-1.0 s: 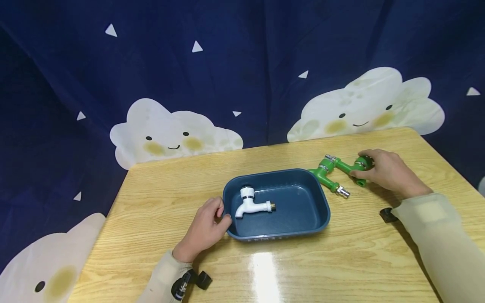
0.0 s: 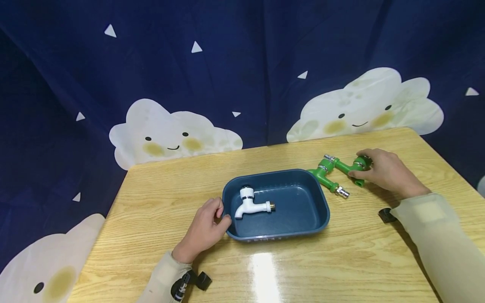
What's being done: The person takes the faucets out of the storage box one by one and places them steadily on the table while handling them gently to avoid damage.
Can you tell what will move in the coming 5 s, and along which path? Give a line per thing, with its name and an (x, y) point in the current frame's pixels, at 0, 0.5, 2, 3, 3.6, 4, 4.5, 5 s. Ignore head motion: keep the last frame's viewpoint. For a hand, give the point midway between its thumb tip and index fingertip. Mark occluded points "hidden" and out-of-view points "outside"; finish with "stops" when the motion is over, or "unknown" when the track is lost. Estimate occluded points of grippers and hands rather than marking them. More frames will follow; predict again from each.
right hand: (354, 163) (354, 162) (348, 157) (336, 163) (326, 168) (321, 172) (316, 174) (303, 179)

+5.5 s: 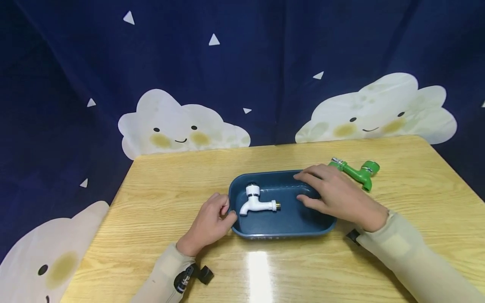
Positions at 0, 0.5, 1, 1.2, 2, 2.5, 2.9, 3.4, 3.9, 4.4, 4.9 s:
right hand: (299, 187) (291, 191) (285, 193) (282, 194) (270, 200) (264, 200) (258, 201) (254, 204) (255, 207) (254, 214) (256, 216)

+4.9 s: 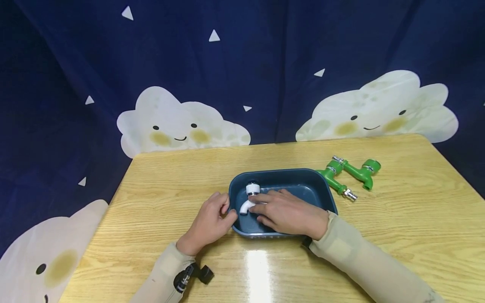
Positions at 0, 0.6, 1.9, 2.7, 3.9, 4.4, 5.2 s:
white plastic faucet: (255, 202) (260, 205) (262, 210) (266, 217) stops

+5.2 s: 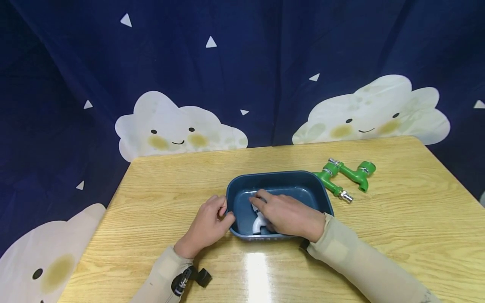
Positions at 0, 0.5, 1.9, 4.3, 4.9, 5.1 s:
white plastic faucet: (263, 219) (263, 217) (265, 212) (270, 211) stops
right hand: (259, 209) (259, 208) (263, 204) (266, 203) stops

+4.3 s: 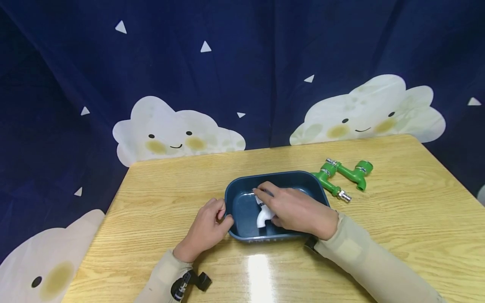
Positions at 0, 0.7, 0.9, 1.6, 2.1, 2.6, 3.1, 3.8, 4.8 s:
white plastic faucet: (268, 212) (268, 213) (269, 212) (270, 209) (272, 207) (274, 205) (275, 204) (278, 200) (282, 195)
right hand: (265, 204) (265, 204) (266, 204) (268, 202) (270, 199) (271, 197) (273, 196) (276, 193) (279, 190)

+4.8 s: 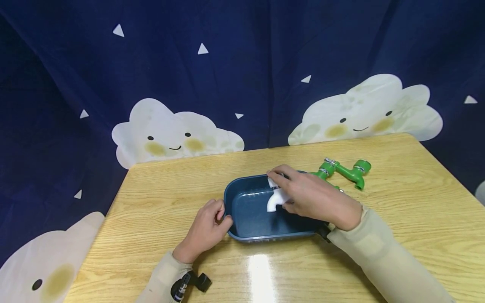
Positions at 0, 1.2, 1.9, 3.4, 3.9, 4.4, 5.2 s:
white plastic faucet: (280, 195) (284, 192) (285, 190) (290, 185) (291, 184) (294, 181) (299, 178)
right hand: (277, 190) (281, 187) (282, 186) (288, 181) (289, 179) (291, 177) (297, 172)

